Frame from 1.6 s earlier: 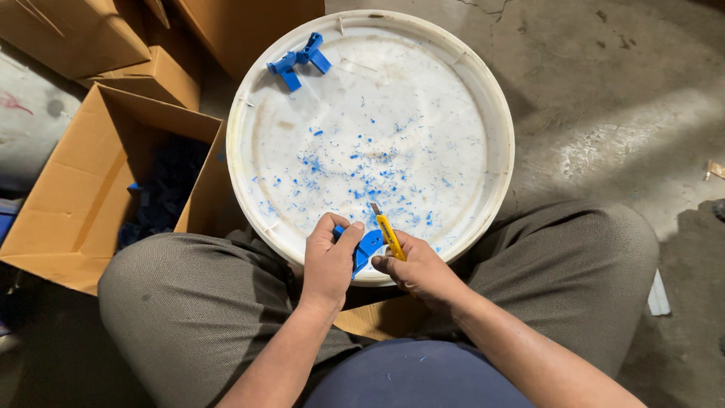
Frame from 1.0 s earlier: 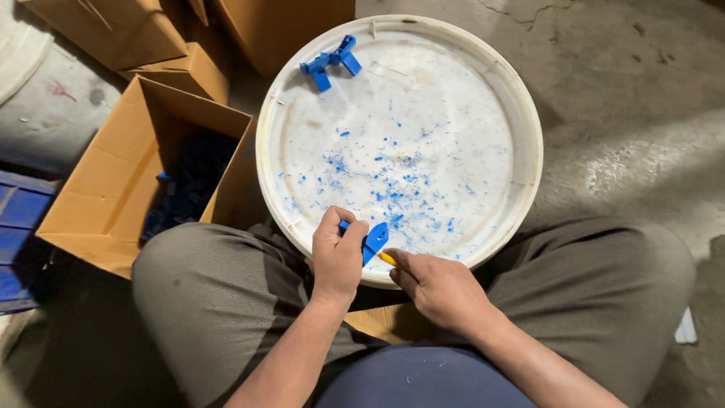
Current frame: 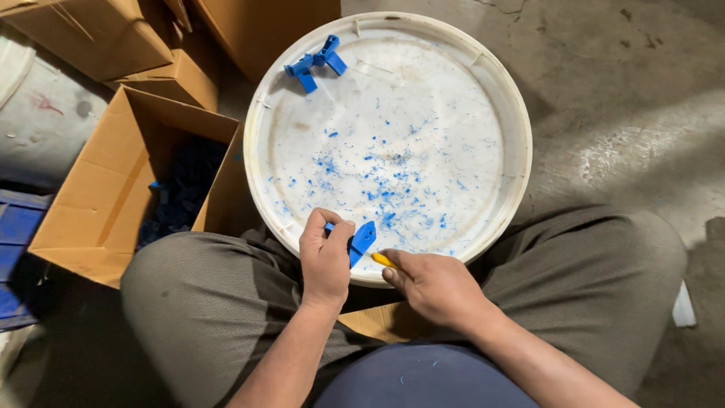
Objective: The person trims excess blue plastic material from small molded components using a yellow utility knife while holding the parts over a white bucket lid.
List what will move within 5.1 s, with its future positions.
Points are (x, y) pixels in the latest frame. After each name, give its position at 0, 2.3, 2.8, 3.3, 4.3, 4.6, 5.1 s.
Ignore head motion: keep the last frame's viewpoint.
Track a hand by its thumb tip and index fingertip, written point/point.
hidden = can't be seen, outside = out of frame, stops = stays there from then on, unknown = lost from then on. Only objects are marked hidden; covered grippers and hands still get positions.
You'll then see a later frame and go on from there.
yellow utility knife: (385, 261) hidden hidden (391, 241) (394, 271) (391, 272) (390, 267)
blue molded plastic part: (359, 241) (360, 221) (360, 216) (362, 224) (375, 261) (372, 260) (370, 254)
left hand: (349, 225)/(344, 230) (365, 219)/(359, 209) (367, 227)/(367, 202) (373, 255)/(377, 216) (387, 298)/(395, 252) (391, 300)/(393, 252) (399, 285)/(387, 252)

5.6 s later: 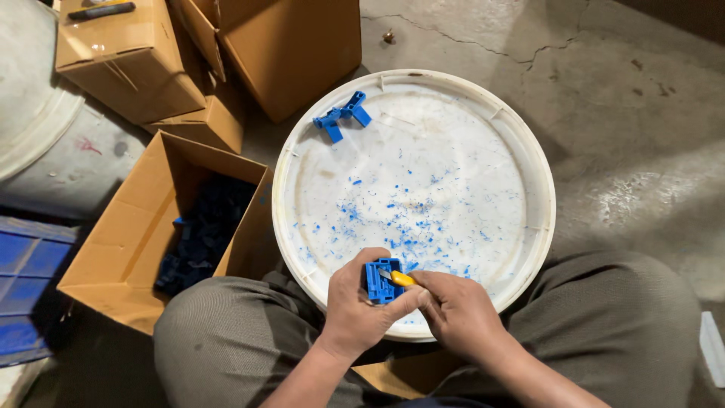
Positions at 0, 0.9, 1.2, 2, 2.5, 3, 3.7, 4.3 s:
left hand: (423, 298)/(398, 268) (406, 318)/(397, 270) (408, 317)/(399, 271) (407, 316)/(398, 273) (414, 304)/(395, 273) (411, 309)/(396, 275) (403, 303)/(389, 266) (400, 304)/(395, 273)
right hand: (412, 294)/(412, 275) (418, 302)/(415, 288) (416, 302)/(415, 286) (414, 301)/(414, 287) (416, 299)/(412, 281) (415, 299)/(412, 285) (420, 287)/(418, 294) (416, 290)/(421, 296)

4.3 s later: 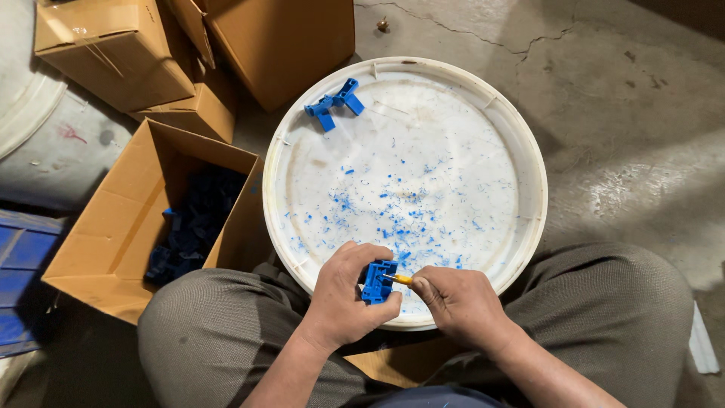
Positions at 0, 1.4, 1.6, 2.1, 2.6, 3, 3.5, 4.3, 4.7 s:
left hand: (395, 295)/(390, 263) (395, 292)/(388, 262) (395, 292)/(388, 264) (394, 293)/(389, 265) (409, 292)/(389, 261) stops
right hand: (410, 281)/(416, 287) (413, 280)/(413, 277) (412, 281)/(413, 278) (411, 281)/(411, 279) (410, 284)/(400, 255) (410, 272)/(413, 281) (406, 276)/(410, 284) (406, 280)/(403, 269) (404, 281)/(403, 271)

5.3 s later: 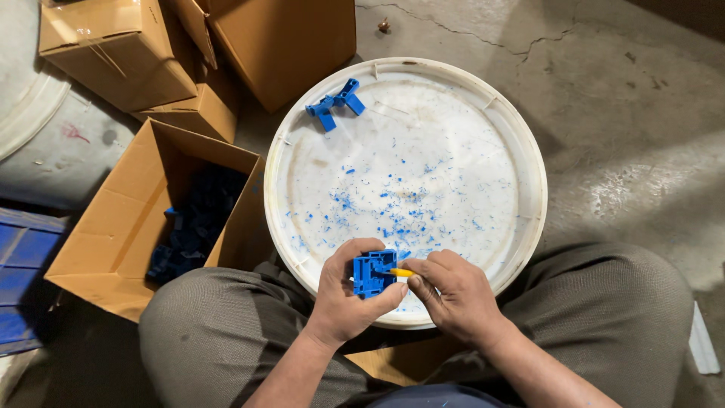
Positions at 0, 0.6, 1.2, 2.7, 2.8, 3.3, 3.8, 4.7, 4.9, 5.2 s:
right hand: (408, 281)/(404, 267) (410, 276)/(408, 283) (408, 277)/(409, 286) (406, 279)/(403, 264) (405, 281)/(402, 261) (406, 281)/(402, 260) (406, 281)/(402, 262) (408, 283)/(405, 263) (407, 284)/(404, 265) (404, 284)/(403, 273)

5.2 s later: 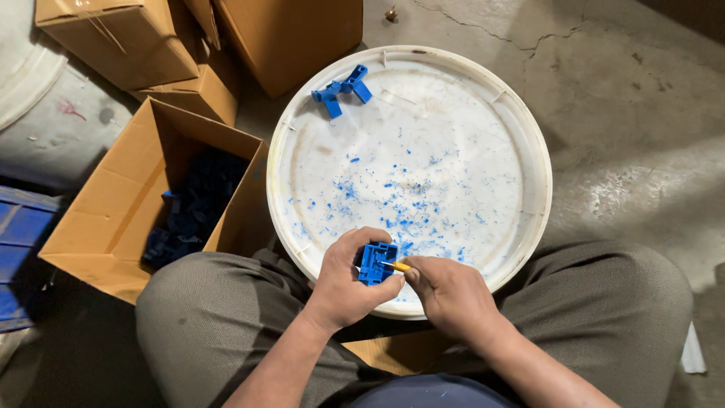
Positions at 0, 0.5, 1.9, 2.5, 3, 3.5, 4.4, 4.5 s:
yellow utility knife: (402, 267) (395, 278) (393, 288) (414, 276) (437, 257) (435, 243) (432, 246) (434, 239)
blue molded plastic part: (377, 263) (377, 273) (373, 275) (374, 277) (396, 261) (407, 264) (391, 275) (336, 248)
left hand: (397, 280)/(388, 248) (395, 294)/(392, 258) (390, 305)/(390, 265) (393, 320)/(392, 264) (410, 282)/(398, 237) (420, 288)/(417, 254) (400, 251)/(388, 245) (339, 222)/(322, 222)
right hand: (404, 276)/(403, 264) (403, 283)/(405, 288) (404, 296)/(403, 282) (420, 279)/(411, 278) (417, 273)/(415, 240) (420, 259)/(413, 250) (429, 251)/(416, 251) (426, 246)/(416, 245)

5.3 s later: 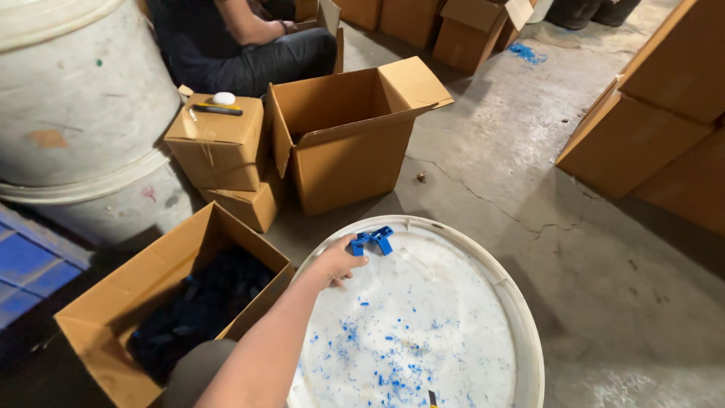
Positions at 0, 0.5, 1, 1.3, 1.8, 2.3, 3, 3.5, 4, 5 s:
blue molded plastic part: (358, 244) outside outside outside outside outside outside outside outside outside
left hand: (366, 261)/(353, 238) outside outside outside (372, 392)/(380, 398) (370, 398)/(375, 399) (371, 402)/(372, 403) (371, 400)/(371, 402) (366, 395)/outside (369, 400)/outside

